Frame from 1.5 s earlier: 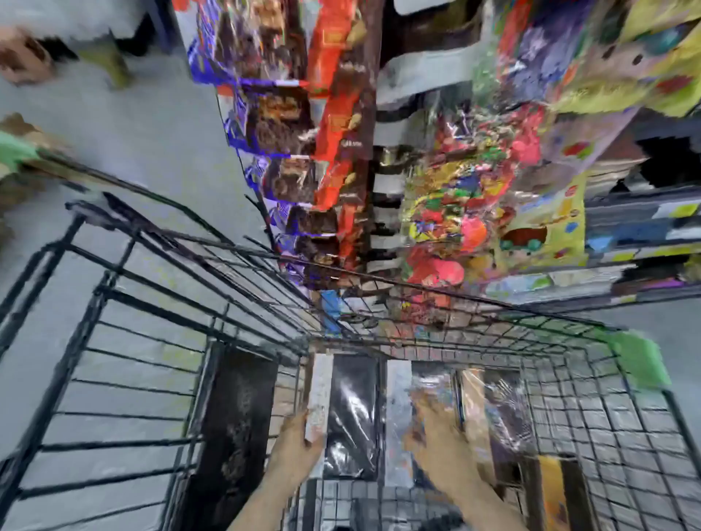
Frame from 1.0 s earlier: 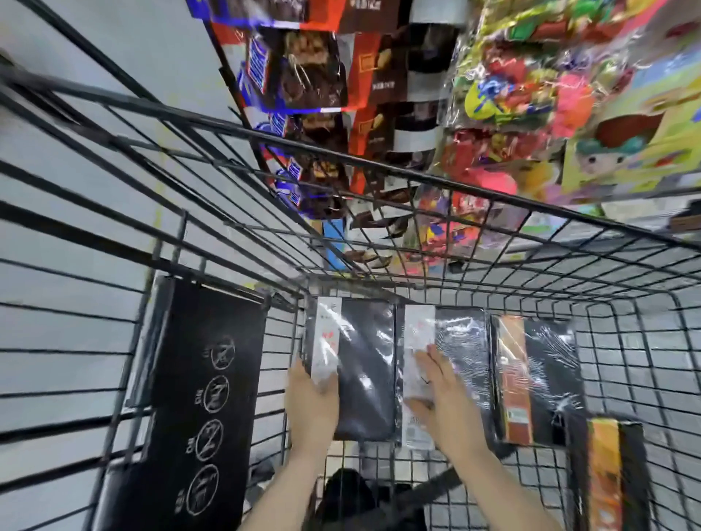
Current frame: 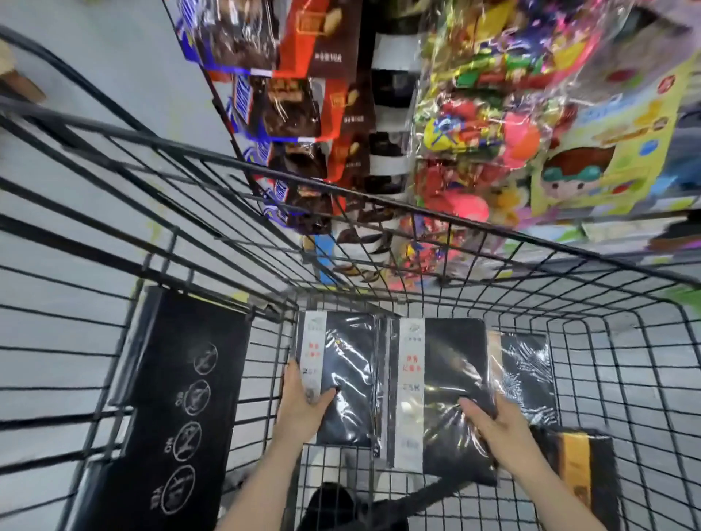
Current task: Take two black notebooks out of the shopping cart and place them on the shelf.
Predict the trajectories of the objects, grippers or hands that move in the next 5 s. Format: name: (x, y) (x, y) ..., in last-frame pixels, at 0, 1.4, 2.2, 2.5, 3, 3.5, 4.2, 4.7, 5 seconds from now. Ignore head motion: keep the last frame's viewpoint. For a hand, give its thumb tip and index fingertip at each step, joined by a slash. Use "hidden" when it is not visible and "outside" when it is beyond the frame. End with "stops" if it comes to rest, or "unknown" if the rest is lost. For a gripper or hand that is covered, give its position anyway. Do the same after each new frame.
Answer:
black notebook with white 25K band: (436, 396) outside outside outside outside outside outside outside outside
black notebook with white 25K band: (337, 378) (475, 453) outside outside outside outside (699, 153) outside outside
left hand: (339, 388)/(313, 357) (448, 429)/(418, 335) outside outside outside outside outside outside outside
right hand: (457, 402)/(455, 396) outside outside outside outside outside outside outside outside

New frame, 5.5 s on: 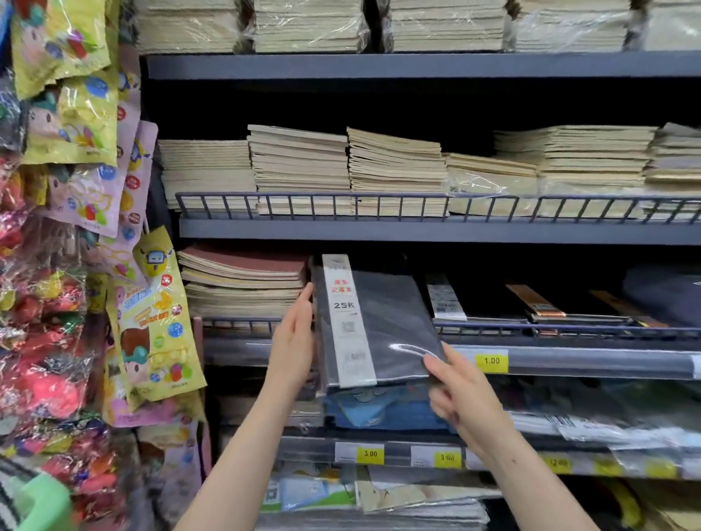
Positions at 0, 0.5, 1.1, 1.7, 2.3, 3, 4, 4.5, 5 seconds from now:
black notebook with white 25K band: (375, 325) (368, 289) (376, 292) stops
left hand: (311, 303)/(310, 279) (319, 342)/(316, 306) (324, 341)/(319, 306) (278, 336)/(279, 329) unknown
right hand: (422, 356)/(409, 340) (398, 278)/(410, 271) (414, 293)/(418, 273) (367, 340)/(372, 317) unknown

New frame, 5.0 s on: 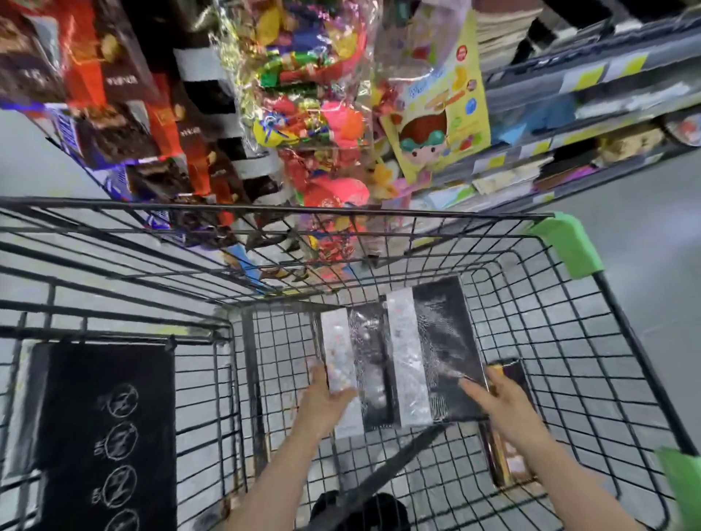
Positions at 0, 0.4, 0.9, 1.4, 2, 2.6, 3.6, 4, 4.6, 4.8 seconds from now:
black notebook with grey patterned band: (435, 353) (437, 354) (554, 368) outside outside outside (674, 16) outside hidden hidden
black notebook with grey patterned band: (359, 370) (363, 377) (374, 379) outside outside outside (568, 73) (565, 75) outside (699, 9)
left hand: (362, 382)/(319, 355) (350, 361)/(334, 355) (337, 350)/(332, 346) outside outside outside (592, 57)/(581, 67) (588, 64)/(571, 76) (681, 34)/(666, 30) (669, 56)/(655, 19)
right hand: (456, 381)/(456, 367) (458, 375)/(464, 362) (639, 417)/(617, 394) outside outside outside outside (696, 4)/outside outside outside

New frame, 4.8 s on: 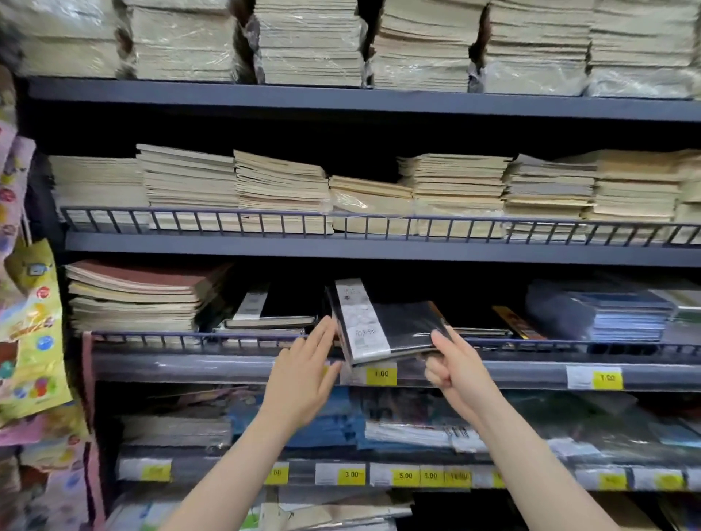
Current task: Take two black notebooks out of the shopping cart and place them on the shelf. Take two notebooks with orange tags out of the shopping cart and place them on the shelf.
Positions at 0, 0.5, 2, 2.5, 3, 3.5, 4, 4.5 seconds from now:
black notebook with grey patterned band: (386, 321) (373, 300) stops
right hand: (432, 334)/(426, 323) (397, 300)/(414, 300) outside/(23, 431) unknown

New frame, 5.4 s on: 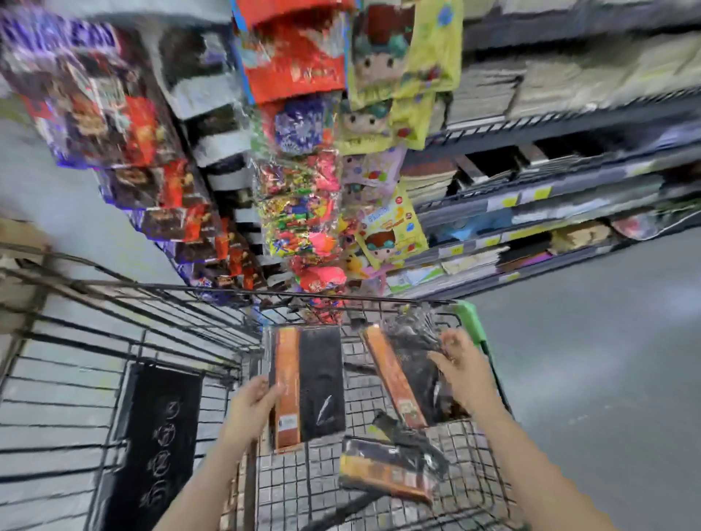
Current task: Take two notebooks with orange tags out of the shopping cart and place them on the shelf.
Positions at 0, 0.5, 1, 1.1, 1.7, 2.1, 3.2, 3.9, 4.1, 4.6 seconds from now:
black feather notebook with orange band: (307, 385) (477, 354) outside outside (680, 207) (650, 199) (558, 172) (559, 181) (569, 181) (623, 173)
black feather notebook with orange band: (414, 369) (620, 382) outside outside outside outside (584, 150) (596, 150) (612, 157) hidden
left hand: (287, 382)/(285, 385) (452, 349)/(455, 347) (694, 319)/outside outside (678, 197)/(664, 198) (647, 196)/(643, 196) (552, 176)/(558, 174) (555, 184)/(558, 180) (564, 184)/(565, 183) (617, 172)/(604, 172)
right hand: (427, 356)/(435, 343) (636, 364)/(650, 345) outside outside outside outside (606, 131)/(602, 123) (604, 148)/(596, 140) (625, 154)/(623, 137) (640, 182)/(639, 168)

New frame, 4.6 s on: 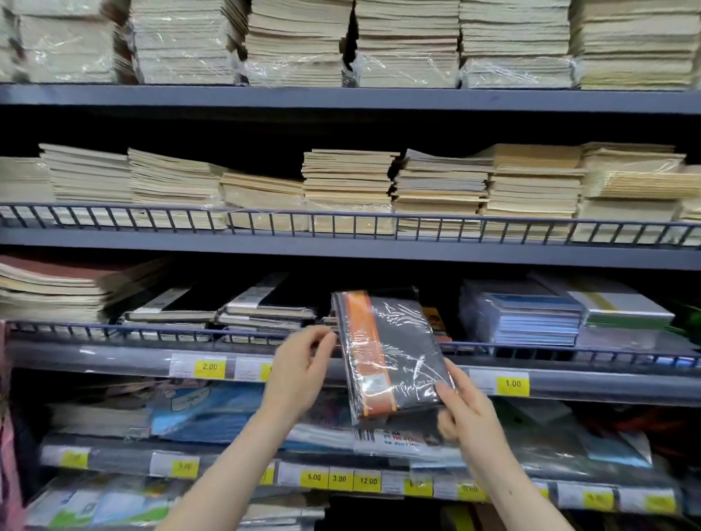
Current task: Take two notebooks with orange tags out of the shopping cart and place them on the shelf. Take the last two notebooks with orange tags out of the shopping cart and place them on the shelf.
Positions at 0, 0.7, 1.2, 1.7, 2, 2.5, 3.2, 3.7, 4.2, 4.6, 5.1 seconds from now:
black feather notebook with orange band: (392, 353) (371, 304) (380, 301) (380, 301) (380, 301) (380, 301) hidden hidden hidden hidden hidden
left hand: (333, 331)/(336, 337) (310, 332)/(307, 312) (313, 323)/(306, 308) (255, 280)/(242, 291) unknown
right hand: (437, 382)/(436, 353) (402, 300)/(408, 296) (399, 336)/(401, 319) (398, 280)/(381, 296) (272, 326)/(241, 356) unknown

